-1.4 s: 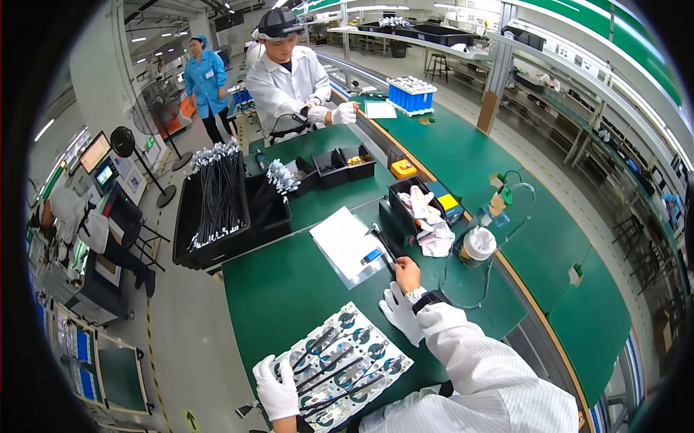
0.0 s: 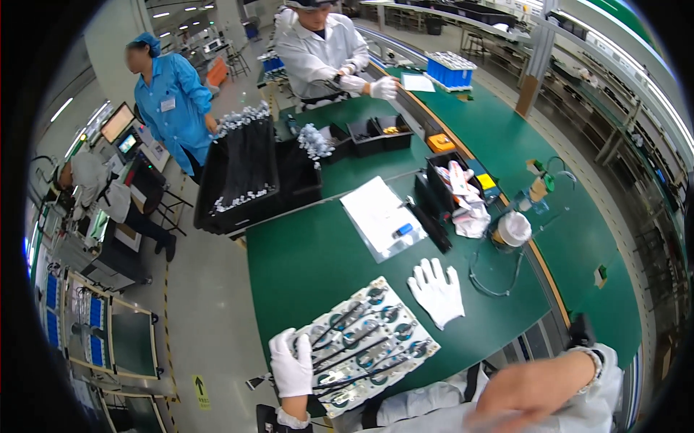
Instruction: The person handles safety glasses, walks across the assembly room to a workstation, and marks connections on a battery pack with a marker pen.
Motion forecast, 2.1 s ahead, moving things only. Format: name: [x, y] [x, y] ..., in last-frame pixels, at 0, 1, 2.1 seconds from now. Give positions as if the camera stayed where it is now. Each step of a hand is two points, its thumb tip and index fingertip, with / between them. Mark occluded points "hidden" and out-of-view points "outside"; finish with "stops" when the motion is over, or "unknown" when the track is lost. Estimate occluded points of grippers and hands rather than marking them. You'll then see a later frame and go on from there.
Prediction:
thin black cable: hidden outside [474, 351]
left hand: [302, 341]/[290, 336] [276, 326]/[269, 320] [281, 339]/[277, 333]
right hand: [500, 421]/[478, 405] outside [496, 333]/[489, 342]

